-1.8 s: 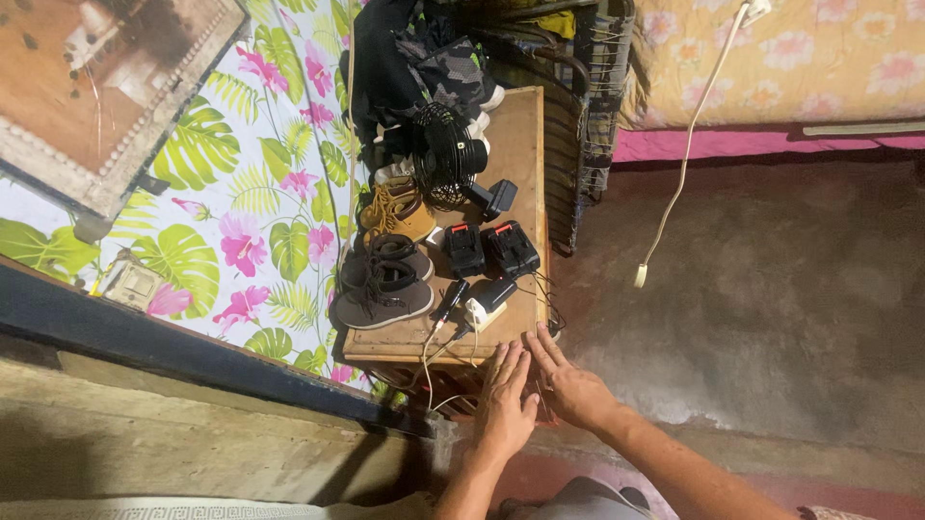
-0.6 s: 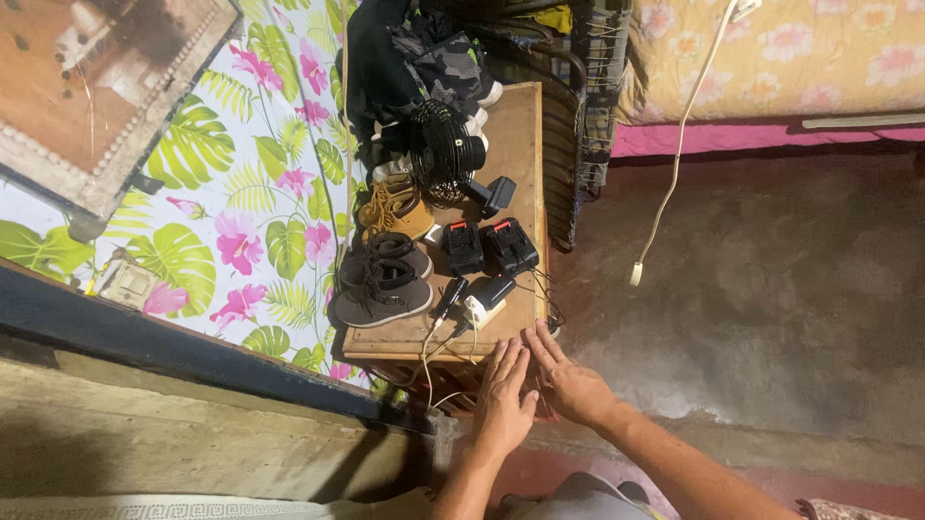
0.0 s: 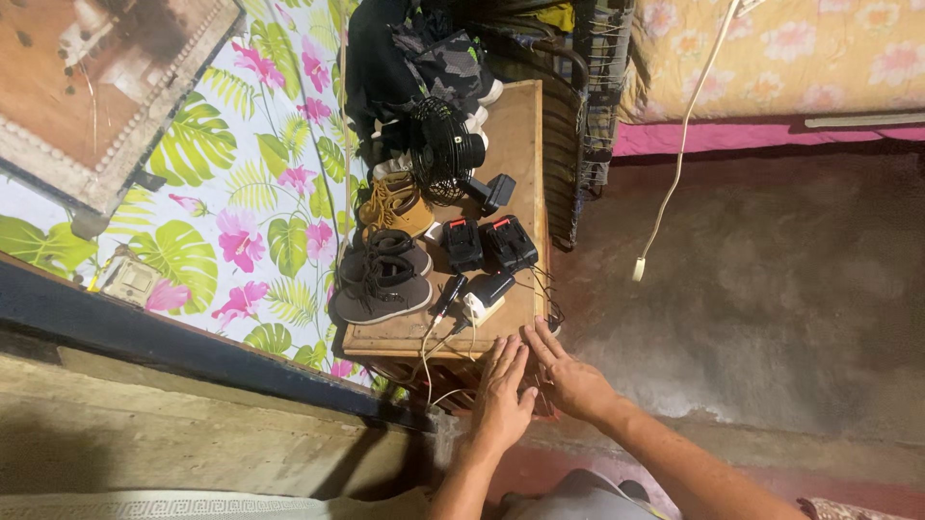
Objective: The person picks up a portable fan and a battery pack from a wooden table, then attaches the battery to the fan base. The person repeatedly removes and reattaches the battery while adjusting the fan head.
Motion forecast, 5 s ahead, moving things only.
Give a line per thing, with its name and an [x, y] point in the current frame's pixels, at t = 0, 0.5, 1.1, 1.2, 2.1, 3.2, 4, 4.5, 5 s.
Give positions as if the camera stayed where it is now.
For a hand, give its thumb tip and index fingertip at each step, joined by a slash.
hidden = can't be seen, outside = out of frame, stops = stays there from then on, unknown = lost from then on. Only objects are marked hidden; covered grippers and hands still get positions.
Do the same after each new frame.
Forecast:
black portable fan: [449, 150] [449, 150] [449, 150] [449, 150] [449, 150] [459, 158] [455, 163] [460, 167] [463, 173]
left hand: [533, 390]/[522, 345] [531, 390]/[521, 346] [531, 389]/[520, 355] [531, 391]/[518, 357] [439, 323]/[449, 311] [438, 273]/[443, 265] [427, 270]/[432, 263] [436, 267]/[442, 260] [436, 274]/[443, 269]
right hand: [543, 386]/[531, 327] [541, 373]/[526, 328] [538, 378]/[522, 338] [534, 375]/[518, 333] [531, 287]/[524, 263] [509, 213]/[502, 190] [484, 210]/[480, 191] [479, 215]/[480, 195] [491, 211]/[485, 194]

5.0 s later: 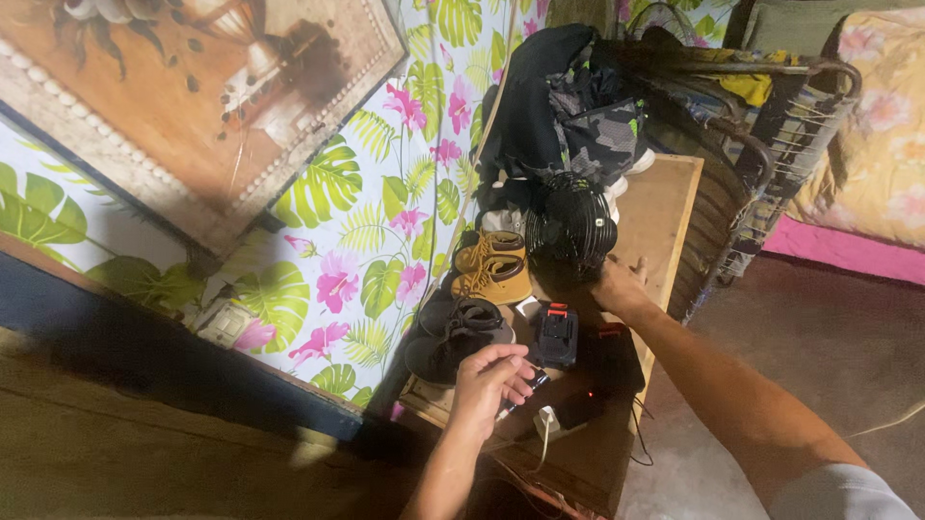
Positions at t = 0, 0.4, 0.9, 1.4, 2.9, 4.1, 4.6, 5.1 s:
black portable fan: [571, 231] [580, 229] [576, 253] [601, 308] [595, 298] [611, 243] [605, 242] [602, 248]
left hand: [516, 359]/[524, 352] [509, 352]/[518, 344] [504, 300]/[515, 288] [525, 317]/[539, 305] [526, 321]/[538, 304] [561, 262]/[558, 236] [556, 247]/[558, 237] [552, 243]/[556, 243]
right hand: [591, 281]/[589, 259] [601, 287]/[605, 279] [590, 320]/[580, 310] [624, 366]/[604, 354] [681, 326]/[649, 303] [669, 298]/[676, 273] [651, 272]/[653, 261] [663, 296]/[665, 285]

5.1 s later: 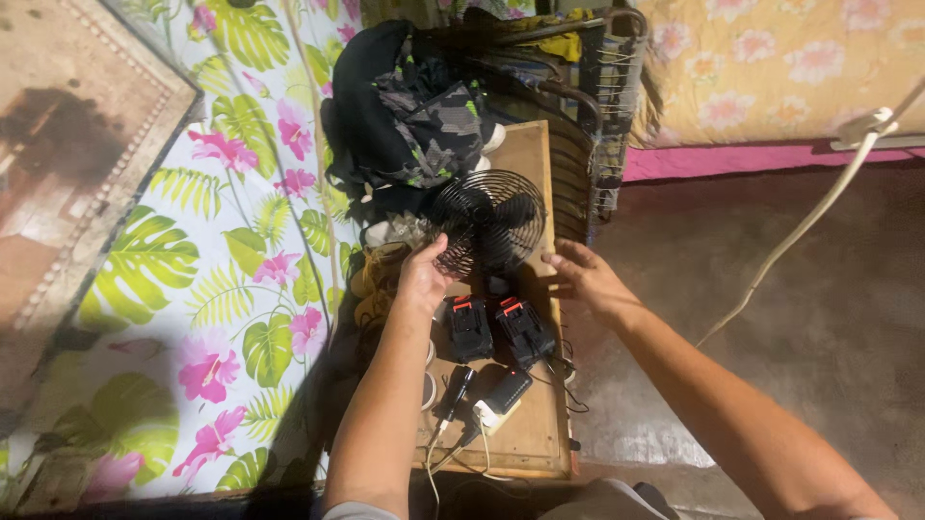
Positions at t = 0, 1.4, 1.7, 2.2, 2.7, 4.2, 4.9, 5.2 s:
black portable fan: [488, 227] [505, 267] [519, 251] [522, 246] [523, 243] [594, 260] [603, 312] [658, 344]
black battery pack with red latch: [468, 326] [468, 326] hidden hidden hidden [469, 313] [437, 376] [479, 439]
left hand: [442, 237]/[446, 235] [432, 223]/[457, 226] [441, 234]/[464, 233] [439, 248]/[462, 242] [446, 257]/[472, 240] [482, 311]/[433, 280] [415, 374]/[446, 336] [421, 397]/[469, 368]
right hand: [553, 255]/[555, 243] [550, 298]/[556, 267] [553, 319]/[533, 303] [556, 339]/[534, 321] [543, 330]/[518, 321] [556, 362]/[551, 321] [547, 420]/[541, 388] [583, 454]/[580, 428]

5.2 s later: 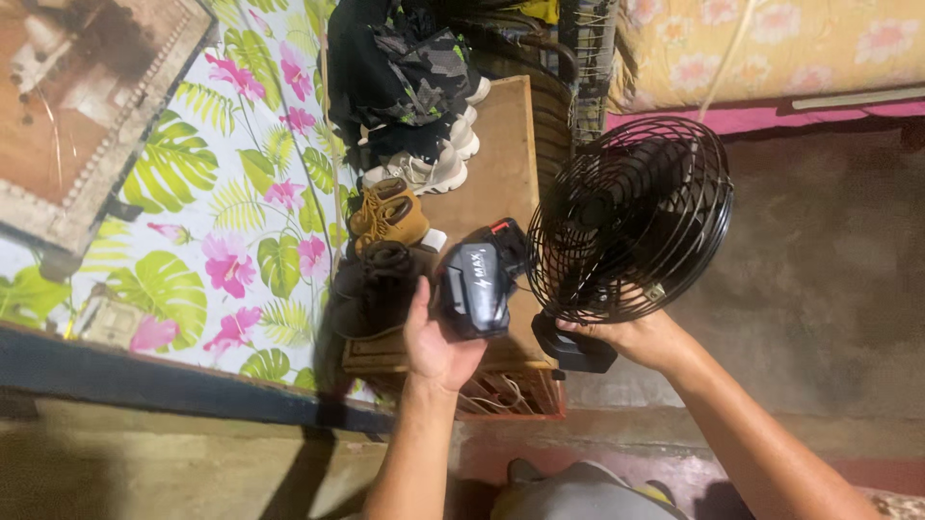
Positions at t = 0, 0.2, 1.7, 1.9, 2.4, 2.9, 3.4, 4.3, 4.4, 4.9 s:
black portable fan: [627, 227] [676, 237] [779, 276] [777, 275] [766, 270] [737, 266] [728, 258] [671, 287] [663, 298] [653, 305]
black battery pack with red latch: [476, 289] [526, 314] [661, 433] [661, 431] [639, 406] [651, 406] [648, 398] [667, 421] [673, 430] [667, 449]
left hand: [425, 280]/[467, 259] [474, 308]/[502, 281] [678, 455]/[637, 383] [677, 452]/[632, 383] [650, 417]/[607, 364] [659, 415]/[619, 367] [655, 410]/[615, 364] [572, 337]/[590, 318] [566, 308]/[603, 291] [576, 288]/[589, 274]
right hand: [568, 329]/[565, 309] [610, 339]/[608, 320] [686, 340]/[678, 330] [680, 338]/[673, 329] [671, 329]/[668, 323] [653, 321]/[651, 316] [645, 313]/[644, 312] [640, 347]/[629, 328] [635, 363]/[623, 341] [633, 384]/[615, 368]

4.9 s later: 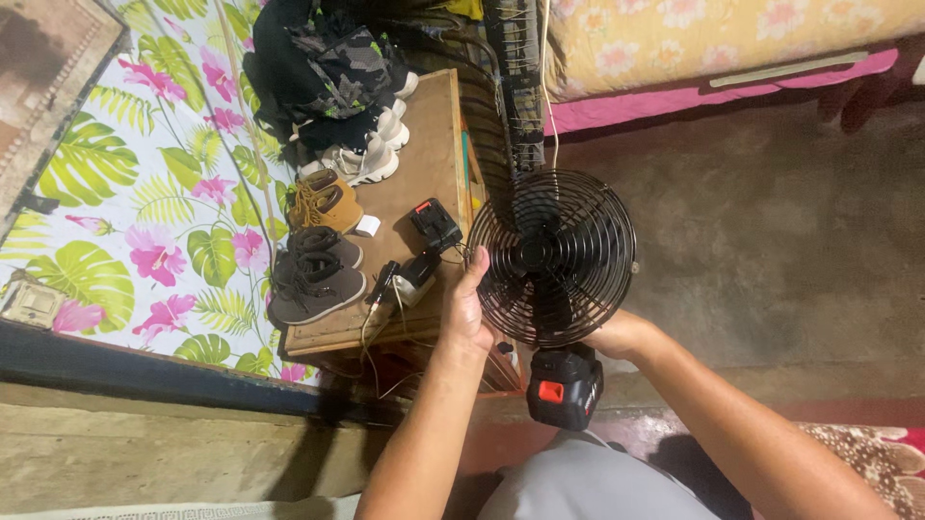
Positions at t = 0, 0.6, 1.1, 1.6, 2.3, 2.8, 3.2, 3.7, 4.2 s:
black portable fan: [552, 261] [530, 234] [521, 235] [441, 174] [377, 114] [393, 132] [395, 140] [399, 142] [408, 147]
black battery pack with red latch: [564, 389] [539, 355] [552, 349] [502, 274] [409, 171] [419, 188] [420, 190] [424, 191] [432, 199]
left hand: [479, 250]/[497, 239] [455, 238]/[454, 216] [469, 249]/[452, 211] [391, 199]/[375, 160] [364, 135]/[339, 100] [372, 151]/[355, 123] [370, 157]/[348, 127] [368, 162]/[337, 132] [357, 171]/[338, 142]
right hand: [539, 335]/[526, 325] [543, 341]/[525, 302] [552, 336]/[531, 284] [505, 267]/[491, 207] [495, 213]/[490, 189] [486, 215]/[477, 203] [452, 195]/[453, 169] [429, 197]/[431, 183] [434, 197]/[431, 185]

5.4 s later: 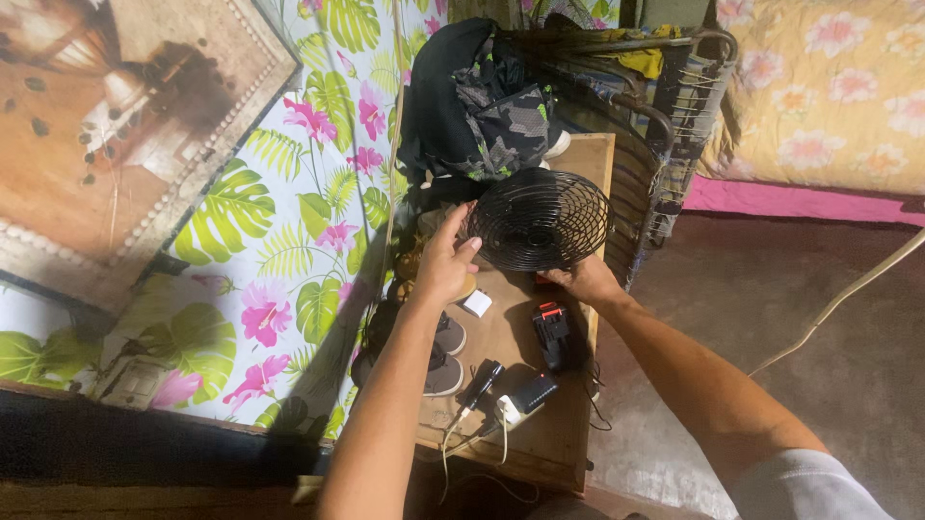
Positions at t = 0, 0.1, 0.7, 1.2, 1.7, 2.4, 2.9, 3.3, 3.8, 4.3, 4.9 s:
left hand: [478, 242]/[466, 205] [478, 242]/[467, 205] [479, 242]/[467, 205] [478, 242]/[468, 204] [479, 241]/[467, 204] [468, 264]/[446, 222] [481, 312]/[476, 282] [490, 315]/[490, 287] [513, 282]/[500, 256] [538, 273]/[530, 256] [538, 267]/[535, 253]
right hand: [546, 274]/[546, 257] [546, 274]/[546, 259] [544, 272]/[545, 259] [544, 273]/[542, 260] [545, 276]/[547, 259] [609, 334]/[608, 308] [637, 431]/[623, 425] outside outside outside outside

